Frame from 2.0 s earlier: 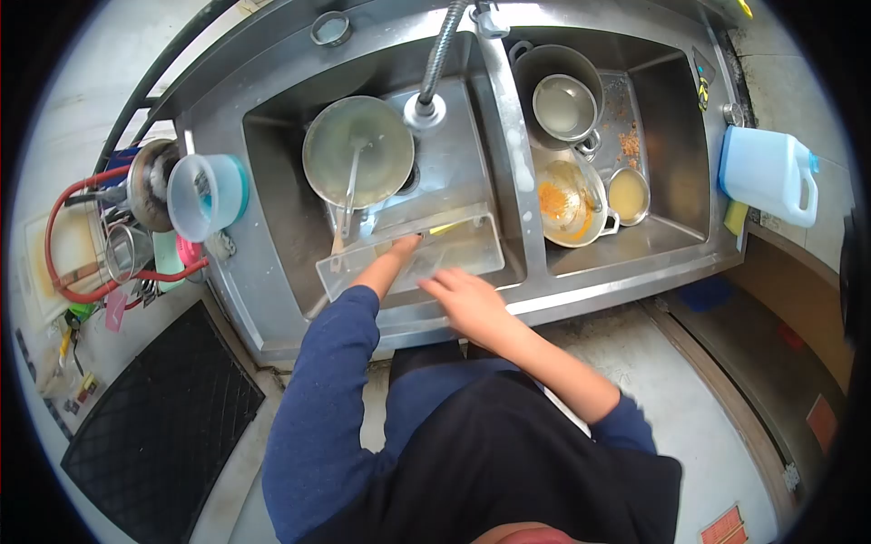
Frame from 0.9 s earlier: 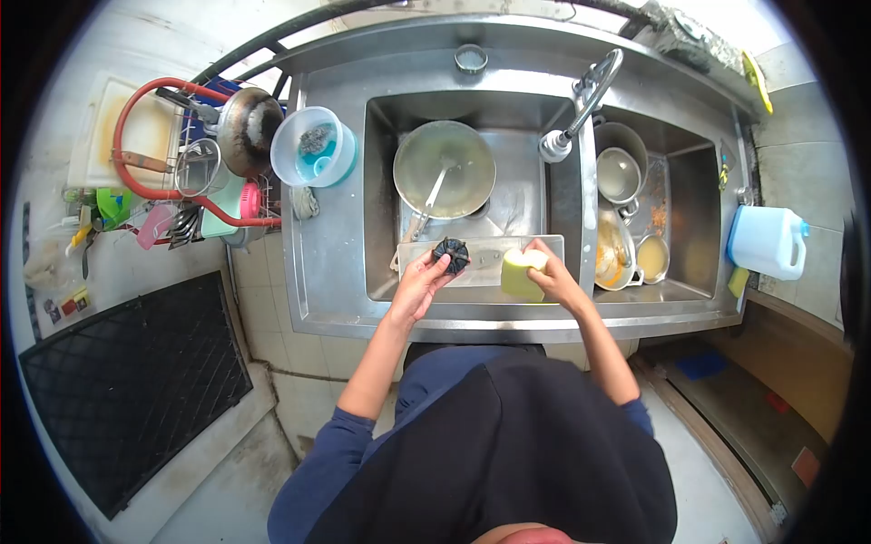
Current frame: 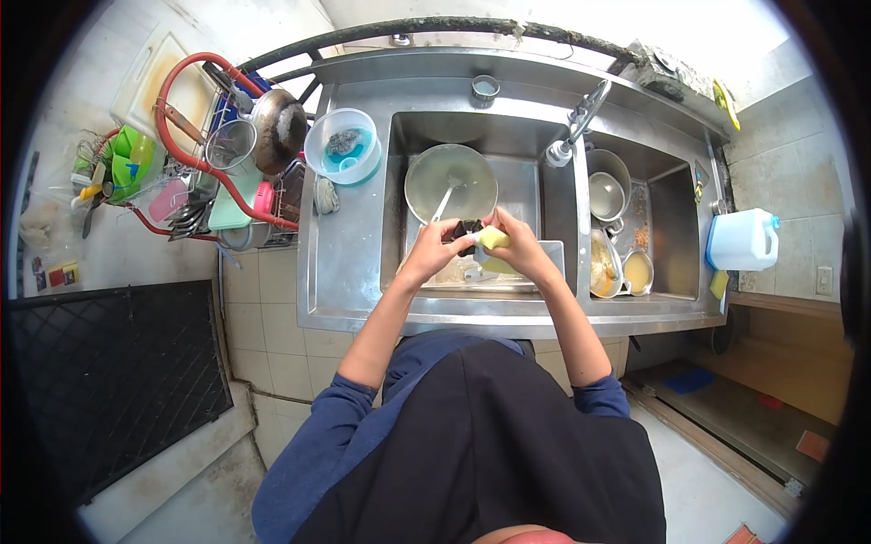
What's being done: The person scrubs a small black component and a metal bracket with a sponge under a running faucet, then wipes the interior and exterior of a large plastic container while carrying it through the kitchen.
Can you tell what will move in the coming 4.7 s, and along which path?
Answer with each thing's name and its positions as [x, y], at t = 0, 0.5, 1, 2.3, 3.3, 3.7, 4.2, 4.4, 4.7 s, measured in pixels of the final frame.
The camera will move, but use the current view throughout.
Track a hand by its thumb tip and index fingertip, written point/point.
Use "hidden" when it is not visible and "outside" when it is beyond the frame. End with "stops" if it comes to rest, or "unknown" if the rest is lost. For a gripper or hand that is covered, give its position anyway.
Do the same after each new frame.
small black component: [468, 235] [474, 235] [463, 224] [469, 249] [467, 223] [470, 231] [471, 237] [465, 225] [455, 218]
yellow sponge: [495, 248] [497, 250] [515, 243] [504, 274] [509, 263] [492, 270] [491, 277] [489, 270] [534, 242]
left hand: [474, 235]/[471, 234] [474, 238]/[478, 225] [452, 217]/[465, 212] [474, 248]/[471, 242] [460, 213]/[472, 205] [473, 229]/[475, 225] [465, 223]/[480, 220] [454, 212]/[471, 208] [441, 207]/[455, 205]
right hand: [486, 241]/[490, 222] [499, 223]/[512, 222] [540, 225]/[532, 209] [495, 256]/[498, 230] [512, 238]/[518, 195] [485, 244]/[487, 204] [484, 259]/[481, 215] [487, 246]/[493, 206] [539, 203]/[533, 200]

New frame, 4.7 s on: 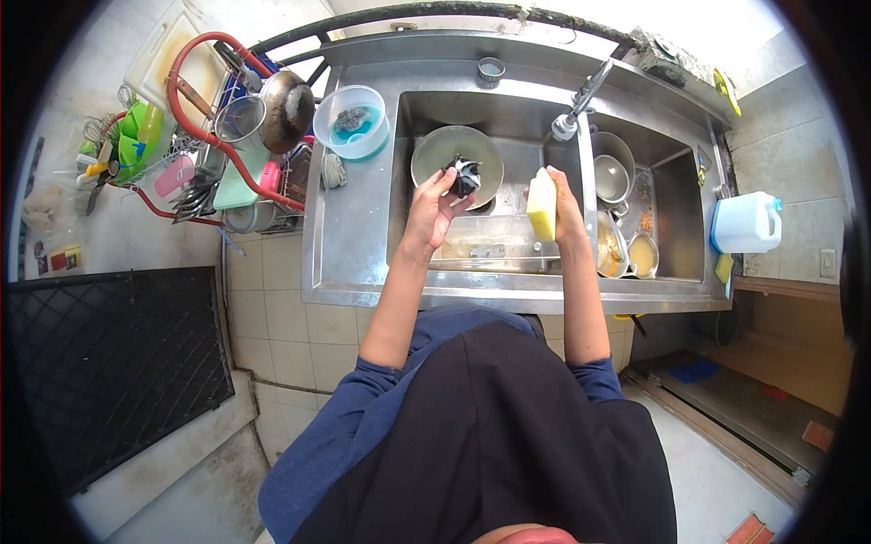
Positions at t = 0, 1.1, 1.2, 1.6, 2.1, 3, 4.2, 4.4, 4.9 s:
small black component: [464, 177] [495, 199] [507, 197] [545, 191] [526, 152] [536, 162] [539, 160] [539, 160] [532, 150]
yellow sponge: [542, 207] [522, 229] [536, 229] [567, 222] [583, 127] [610, 201] [557, 182] [550, 184] [565, 193]
left hand: [451, 165]/[464, 165] [500, 189]/[500, 194] [510, 182]/[511, 191] [540, 175]/[545, 184] [521, 141]/[525, 144] [531, 150]/[538, 152] [544, 150]/[541, 148] [543, 151]/[544, 150] [531, 139]/[536, 142]
right hand: [546, 168]/[540, 166] [511, 208]/[512, 184] [522, 209]/[522, 184] [553, 206]/[548, 182] [579, 93]/[578, 104] [624, 189]/[609, 184] [548, 163]/[543, 154] [543, 166]/[541, 157] [568, 167]/[563, 171]

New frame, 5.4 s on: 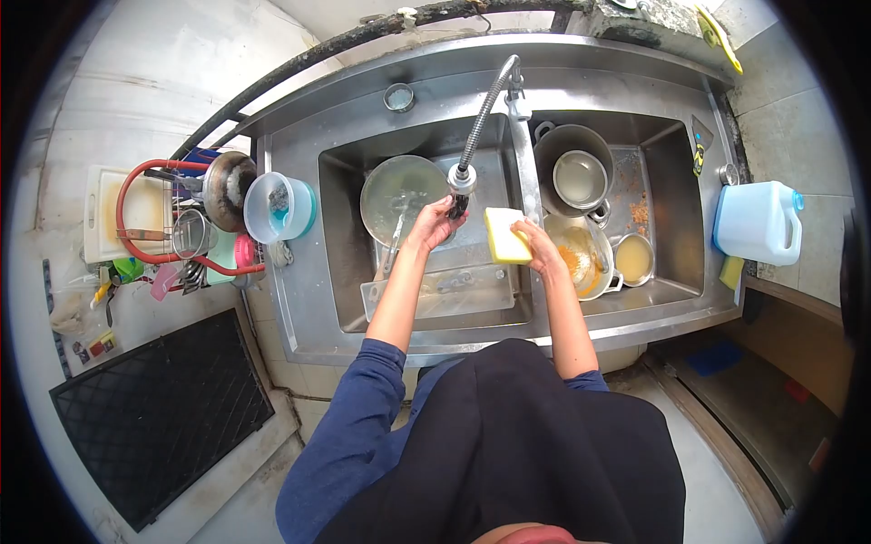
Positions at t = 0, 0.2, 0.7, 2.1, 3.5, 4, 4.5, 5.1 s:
small black component: [457, 205] [458, 208] [460, 212] [443, 210] [460, 210] [447, 198] [440, 195] [449, 200]
yellow sponge: [508, 235] [512, 239] [506, 232] [475, 217] [491, 229] [469, 220] [478, 213] [472, 217]
left hand: [450, 193]/[461, 190] [449, 195]/[462, 191] [455, 201]/[458, 188] [439, 203]/[437, 190] [464, 201]/[467, 192] [446, 188]/[450, 176] [434, 188]/[441, 176] [453, 189]/[453, 177]
right hand: [513, 221]/[510, 215] [520, 223]/[511, 220] [505, 231]/[509, 212] [469, 208]/[466, 192] [476, 211]/[477, 202] [464, 197]/[462, 186] [472, 198]/[473, 187] [464, 192]/[466, 175]

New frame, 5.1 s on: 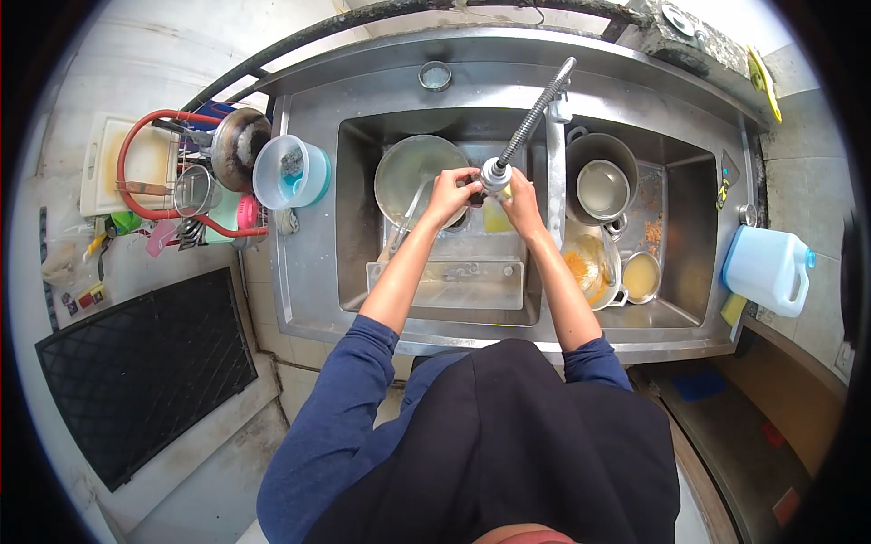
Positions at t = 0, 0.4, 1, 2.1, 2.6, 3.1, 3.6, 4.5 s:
left hand: [481, 181]/[483, 168] [485, 188]/[487, 179] [477, 184]/[478, 171] [473, 185]/[472, 169] [455, 178]/[462, 170] [473, 182]/[477, 166] [469, 184]/[475, 170] [469, 190]/[473, 178]
right hand: [492, 187]/[497, 169] [496, 192]/[499, 191] [501, 193]/[508, 187] [492, 195]/[502, 187] [507, 187]/[503, 183] [486, 188]/[490, 177] [481, 196]/[481, 183] [486, 198]/[489, 185]

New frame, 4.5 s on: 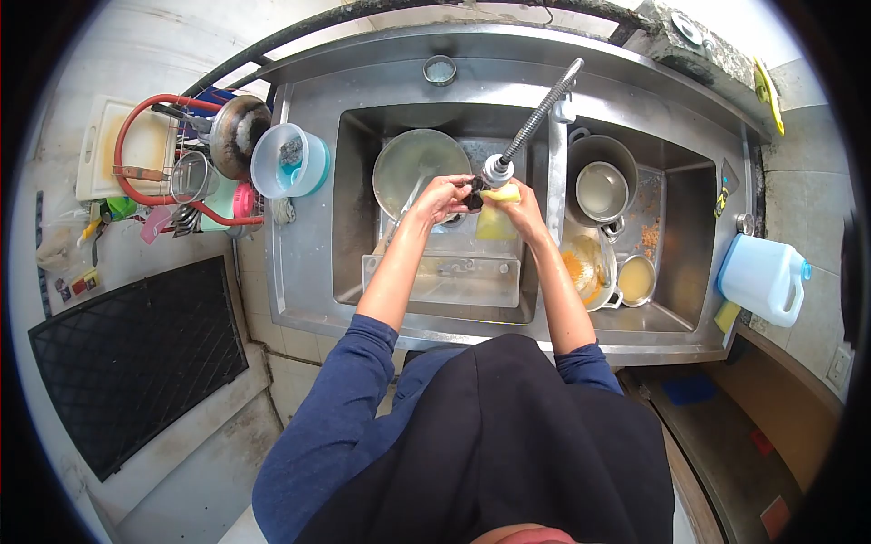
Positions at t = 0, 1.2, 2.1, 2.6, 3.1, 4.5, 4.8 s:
small black component: [474, 196] [477, 193] [476, 192] [471, 198] [487, 195] [497, 199] [478, 196]
yellow sponge: [497, 214] [497, 214] [512, 214] [491, 215] [508, 218] [533, 220] [494, 209]
left hand: [469, 185]/[474, 174] [474, 187]/[480, 170] [474, 182]/[478, 172] [473, 187]/[482, 177] [486, 184]/[497, 172] [496, 208]/[503, 190] [482, 205]/[488, 190]
right hand: [486, 195]/[490, 181] [490, 189]/[496, 187] [506, 199]/[507, 185] [484, 198]/[486, 182] [506, 200]/[503, 190] [539, 197]/[541, 192] [493, 187]/[497, 183]

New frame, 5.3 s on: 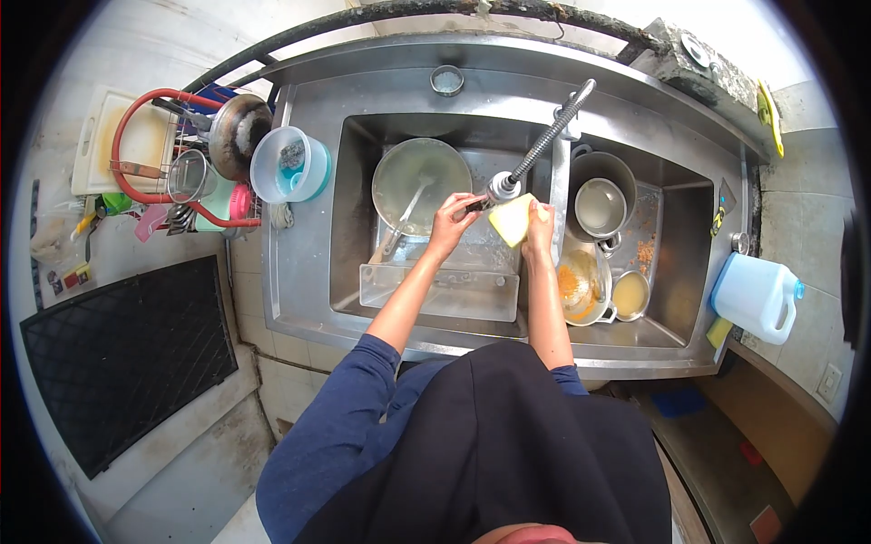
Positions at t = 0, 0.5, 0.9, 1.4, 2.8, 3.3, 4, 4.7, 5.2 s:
small black component: [478, 204] [482, 210] [482, 217] [482, 213] [495, 206] [506, 209] [503, 211] [493, 206] [374, 212]
yellow sponge: [510, 219] [498, 219] [500, 218] [501, 216] [508, 239] [508, 238] [509, 239] [513, 245] [510, 225]
left hand: [479, 212]/[483, 193] [487, 217]/[485, 196] [486, 220]/[485, 203] [485, 215]/[483, 197] [499, 210]/[486, 187] [497, 201]/[499, 202] [492, 195]/[501, 203] [486, 191]/[494, 187] [382, 216]/[375, 198]
right hand: [530, 194]/[531, 195] [508, 219]/[504, 199] [513, 217]/[505, 197] [508, 211]/[500, 195] [500, 214]/[508, 199] [506, 214]/[514, 203] [508, 215]/[513, 203] [514, 212]/[508, 210] [522, 213]/[512, 209]

